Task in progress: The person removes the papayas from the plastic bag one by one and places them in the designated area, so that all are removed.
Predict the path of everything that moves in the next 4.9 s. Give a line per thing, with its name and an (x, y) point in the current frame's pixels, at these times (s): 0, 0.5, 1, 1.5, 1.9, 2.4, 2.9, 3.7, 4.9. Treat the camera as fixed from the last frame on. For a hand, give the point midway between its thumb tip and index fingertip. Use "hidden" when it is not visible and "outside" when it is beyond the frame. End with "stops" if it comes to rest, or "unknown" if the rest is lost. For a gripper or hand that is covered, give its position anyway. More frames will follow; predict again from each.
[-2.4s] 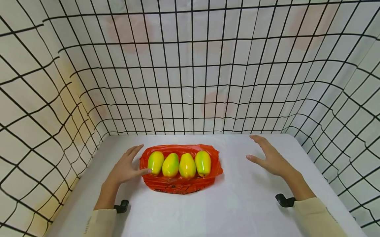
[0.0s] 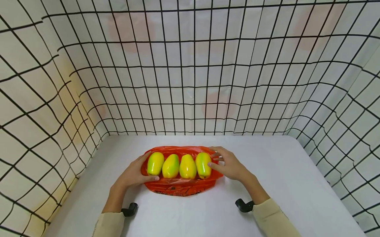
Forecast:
yellow-green papaya: (204, 165) (204, 165) (204, 164) (204, 164) (205, 161) (208, 158) (213, 156) (225, 156) (229, 165)
right hand: (210, 156) (207, 160) (203, 162) (204, 162) (207, 158) (210, 155) (215, 154) (227, 154) (230, 163)

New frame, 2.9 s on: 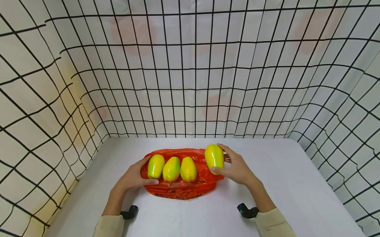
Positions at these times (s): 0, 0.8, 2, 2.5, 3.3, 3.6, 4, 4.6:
yellow-green papaya: (214, 159) (226, 158) (230, 167) (230, 170) stops
right hand: (216, 156) (228, 156) (231, 166) stops

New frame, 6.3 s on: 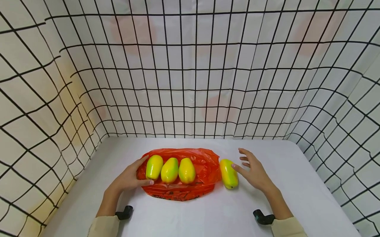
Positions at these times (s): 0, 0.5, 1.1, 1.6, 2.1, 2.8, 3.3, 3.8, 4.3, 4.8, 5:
yellow-green papaya: (187, 171) (187, 171) (187, 171) (187, 171) (187, 171) (187, 171) (187, 171) (187, 171) (189, 169) (191, 167) (193, 166)
right hand: (238, 157) (232, 154) (221, 154) (208, 156) (198, 158) (192, 162) (188, 166) (186, 167) (188, 165) (190, 162) (191, 162)

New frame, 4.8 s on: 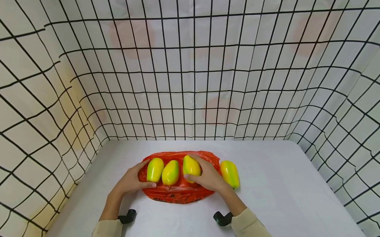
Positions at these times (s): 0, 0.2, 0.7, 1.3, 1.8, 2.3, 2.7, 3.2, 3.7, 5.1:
yellow-green papaya: (192, 169) (194, 168) (197, 166) (207, 161) (218, 159) (227, 159) (234, 158) (244, 161) (250, 165) (251, 172)
right hand: (190, 164) (192, 164) (196, 162) (207, 156) (218, 156) (227, 155) (234, 154) (243, 156) (249, 160) (249, 166)

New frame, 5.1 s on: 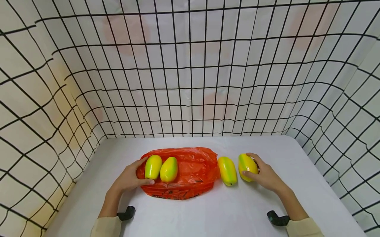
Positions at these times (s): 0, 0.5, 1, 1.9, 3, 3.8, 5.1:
right hand: (247, 162) (247, 163) (244, 165) (245, 164) (244, 153) (235, 150) (202, 154)

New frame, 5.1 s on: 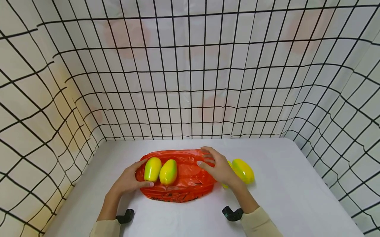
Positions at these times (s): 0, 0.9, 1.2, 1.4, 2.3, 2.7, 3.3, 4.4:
right hand: (201, 155) (189, 161) (186, 161) (185, 161) (177, 164) (175, 165) stops

